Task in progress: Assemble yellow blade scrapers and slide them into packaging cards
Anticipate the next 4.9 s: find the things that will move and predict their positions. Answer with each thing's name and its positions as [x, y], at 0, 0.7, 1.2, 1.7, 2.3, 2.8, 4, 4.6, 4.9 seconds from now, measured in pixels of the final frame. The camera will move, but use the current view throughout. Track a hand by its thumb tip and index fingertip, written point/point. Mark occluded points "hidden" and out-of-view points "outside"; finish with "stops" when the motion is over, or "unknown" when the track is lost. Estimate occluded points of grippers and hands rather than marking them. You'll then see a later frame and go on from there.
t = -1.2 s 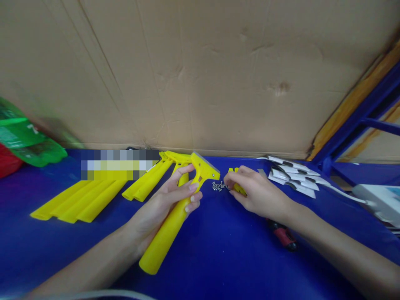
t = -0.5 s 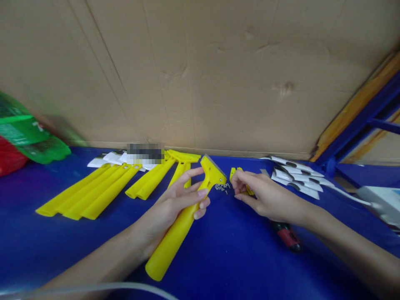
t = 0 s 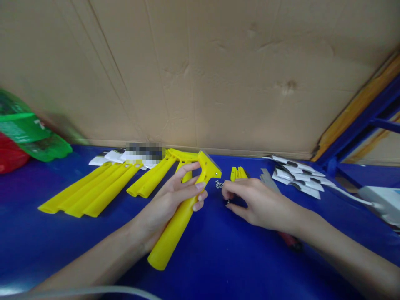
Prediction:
yellow blade scraper: [183, 212] [186, 217] [191, 224] [194, 231] [194, 236] [191, 220] [195, 221] [197, 225] [199, 231]
red and black screwdriver: [286, 237] [286, 237] [286, 237] [286, 237] [286, 237] [286, 237] [291, 206] [294, 207] [292, 200]
small metal screw: [228, 203] [236, 202] [231, 185] hidden hidden hidden hidden hidden hidden
left hand: [209, 183]/[201, 165] [214, 188]/[207, 172] [222, 195]/[215, 178] [230, 207]/[224, 189] [228, 214]/[226, 192] [220, 191]/[211, 173] [223, 194]/[210, 177] [226, 197]/[214, 180] [229, 199]/[217, 184]
right hand: [231, 203]/[229, 204] [243, 199]/[241, 203] [237, 185]/[249, 188] [237, 183]/[252, 191] [230, 189]/[236, 182] [253, 181]/[265, 182] [281, 208]/[274, 198] [289, 213]/[279, 196] [298, 182]/[289, 183]

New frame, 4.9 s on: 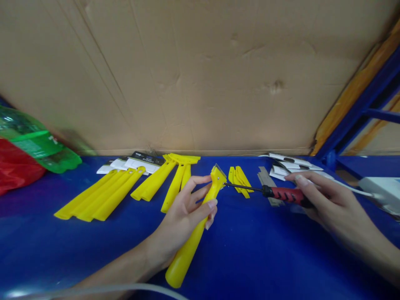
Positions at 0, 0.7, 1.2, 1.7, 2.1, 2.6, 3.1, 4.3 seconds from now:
yellow blade scraper: [196, 228] [196, 220] [198, 217] [200, 224] [199, 225] [200, 231] [197, 224] [193, 203]
red and black screwdriver: [281, 194] [286, 181] [285, 184] [291, 185] [288, 186] [288, 187] [280, 186] [274, 166]
left hand: [223, 197]/[213, 184] [223, 190]/[209, 174] [224, 190]/[211, 174] [229, 196]/[214, 178] [223, 195]/[212, 179] [227, 198]/[215, 183] [220, 195]/[209, 179] [215, 180]/[203, 171]
right hand: [289, 177]/[283, 179] [293, 178]/[292, 171] [292, 178]/[291, 173] [302, 170]/[296, 173] [301, 173]/[291, 176] [305, 171]/[293, 171] [296, 181]/[285, 171] [286, 181]/[278, 169]

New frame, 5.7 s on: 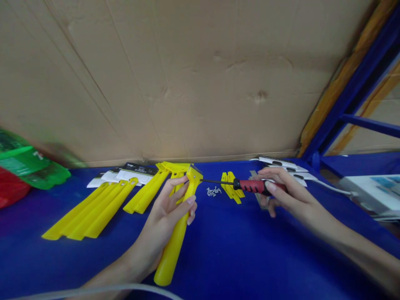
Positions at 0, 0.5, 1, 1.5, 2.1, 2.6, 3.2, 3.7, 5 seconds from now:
yellow blade scraper: [179, 227] [182, 229] [182, 236] [183, 238] [184, 243] [184, 242] [184, 241] [186, 244] [185, 240]
red and black screwdriver: [251, 186] [254, 188] [255, 192] [259, 197] [267, 193] [265, 194] [263, 197] [265, 193] [261, 189]
left hand: [201, 195]/[190, 182] [203, 199]/[191, 183] [205, 201]/[195, 186] [207, 204]/[197, 188] [207, 206]/[200, 189] [207, 207]/[201, 190] [208, 204]/[198, 190] stops
right hand: [265, 181]/[259, 176] [264, 191]/[260, 180] [262, 188]/[256, 184] [259, 196]/[252, 191] [269, 196]/[265, 186] [271, 195]/[264, 185] [274, 188]/[263, 183] [273, 182]/[270, 187] [269, 192]/[269, 172]

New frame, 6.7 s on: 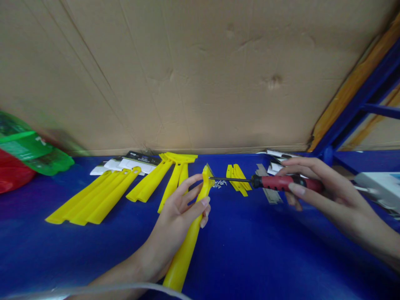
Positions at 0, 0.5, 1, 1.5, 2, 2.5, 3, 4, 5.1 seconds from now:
right hand: [287, 182]/[282, 168] [279, 188]/[273, 176] [281, 185]/[282, 167] [290, 169]/[279, 166] [286, 177]/[286, 163] [284, 179]/[281, 169] [284, 179]/[278, 170] [284, 187]/[282, 174] [289, 180]/[278, 179]

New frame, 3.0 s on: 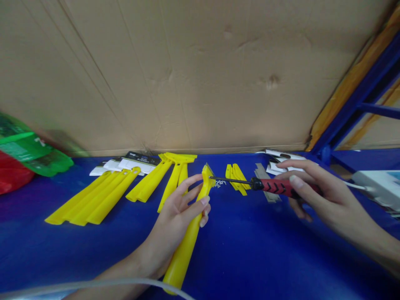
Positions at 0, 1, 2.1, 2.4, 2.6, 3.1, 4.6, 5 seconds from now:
right hand: [281, 178]/[276, 169] [282, 186]/[280, 173] [287, 178]/[277, 178] [279, 189]/[281, 175] [285, 173]/[277, 179] [288, 170]/[278, 173] [297, 173]/[299, 168] [297, 169]/[293, 170]

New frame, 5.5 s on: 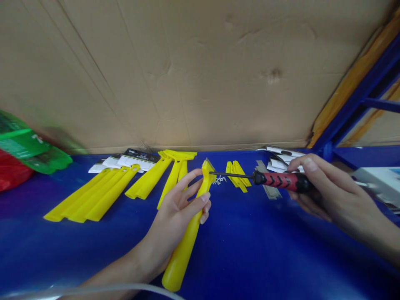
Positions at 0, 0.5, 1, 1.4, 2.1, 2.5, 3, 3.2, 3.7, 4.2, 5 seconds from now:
red and black screwdriver: [276, 180] [272, 179] [270, 178] [273, 181] [270, 177] [276, 178] [274, 180] [275, 179] [275, 180] [275, 183] [272, 192]
right hand: [300, 161]/[291, 172] [292, 165]/[277, 170] [286, 178]/[279, 171] [290, 169]/[281, 174] [283, 181]/[276, 172] [283, 184]/[280, 172] [283, 182]/[278, 173] [283, 181]/[280, 174] [282, 184]/[278, 175] [282, 178]/[271, 181] [272, 194]/[255, 186]

